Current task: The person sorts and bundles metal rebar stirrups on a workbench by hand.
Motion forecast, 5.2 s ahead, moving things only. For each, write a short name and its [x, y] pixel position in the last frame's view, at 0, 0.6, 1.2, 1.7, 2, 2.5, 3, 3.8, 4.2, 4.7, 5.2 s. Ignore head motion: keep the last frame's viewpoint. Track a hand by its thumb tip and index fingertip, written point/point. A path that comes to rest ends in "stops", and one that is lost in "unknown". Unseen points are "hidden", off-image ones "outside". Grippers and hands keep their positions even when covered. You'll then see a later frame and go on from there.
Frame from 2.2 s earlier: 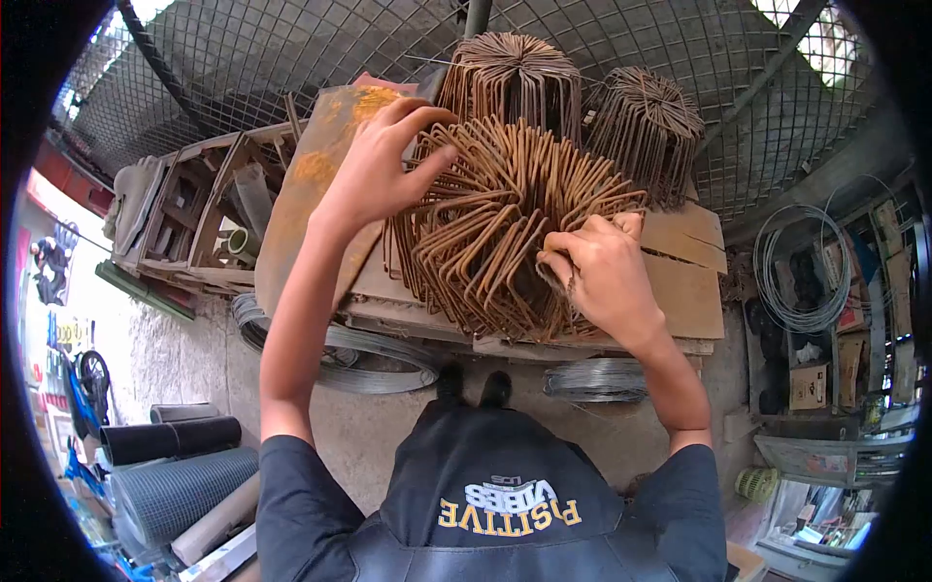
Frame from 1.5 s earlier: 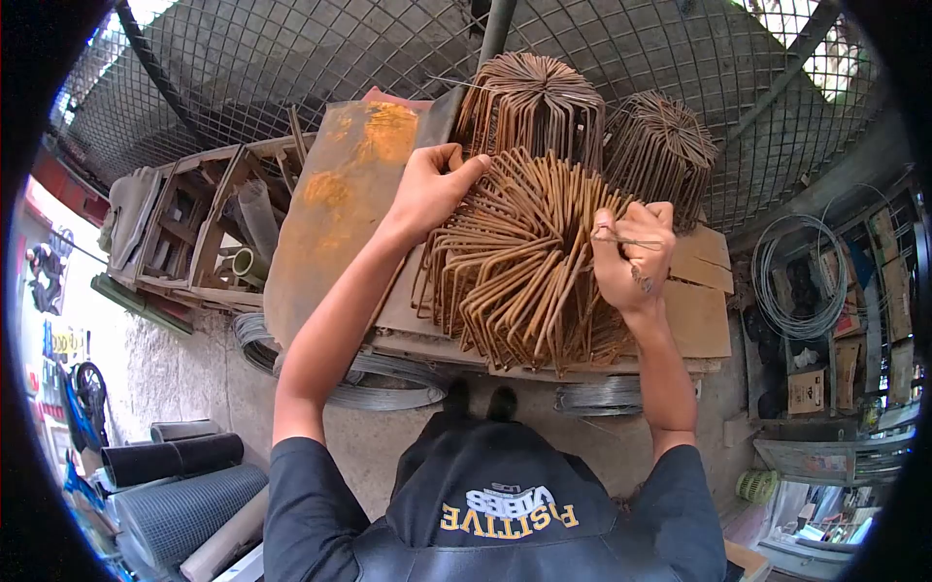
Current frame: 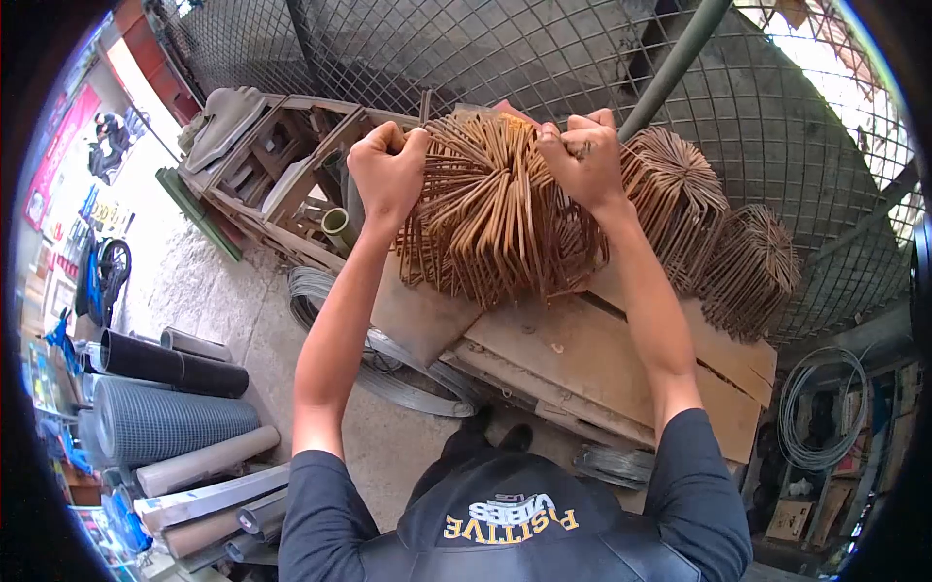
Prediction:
left hand: [415, 131]/[394, 158] [409, 160]/[399, 147] [494, 302]/[475, 274] [680, 484]/[682, 471] [689, 536]/[691, 529] [704, 511]/[705, 505] [707, 488]/[703, 485] [645, 473]/[646, 472] [628, 464]/[627, 466] [634, 459]/[629, 457] [621, 458]/[618, 459]
right hand: [535, 136]/[555, 150] [582, 280]/[606, 241] [677, 418]/[687, 407] [698, 542]/[704, 536] [688, 580]/[693, 575] [706, 553]/[709, 549] [726, 505]/[727, 499] [677, 483]/[675, 482] [643, 466]/[643, 466] stops

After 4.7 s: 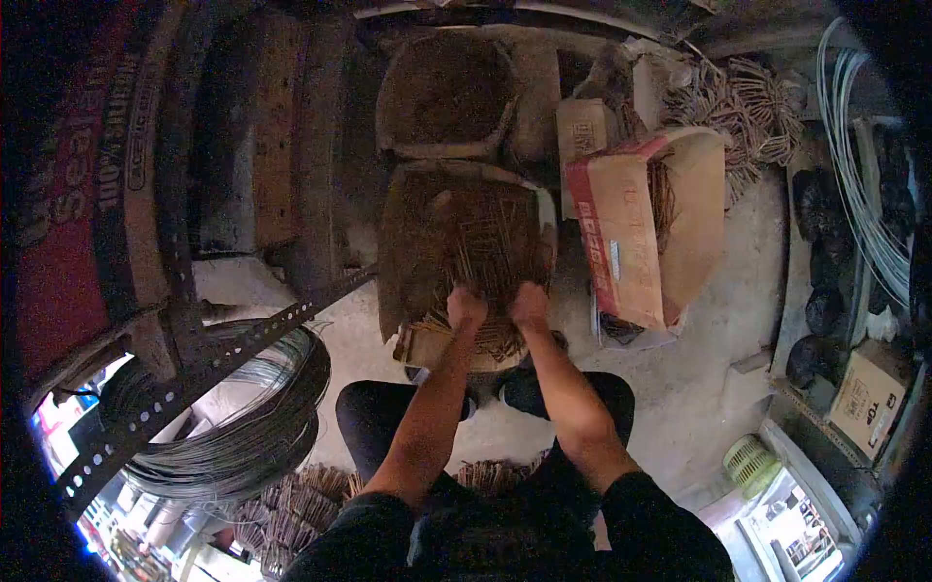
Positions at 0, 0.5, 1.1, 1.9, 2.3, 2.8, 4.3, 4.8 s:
single rectangular rebar stirrup: hidden hidden [504, 279] [495, 404] hidden hidden hidden hidden
left hand: [481, 291]/[470, 287] [463, 291]/[459, 293] [480, 287]/[467, 293] [445, 527]/[423, 485] unknown
right hand: [512, 295]/[516, 291] [511, 288]/[519, 290] [521, 306]/[533, 298] [563, 512]/[565, 480] unknown

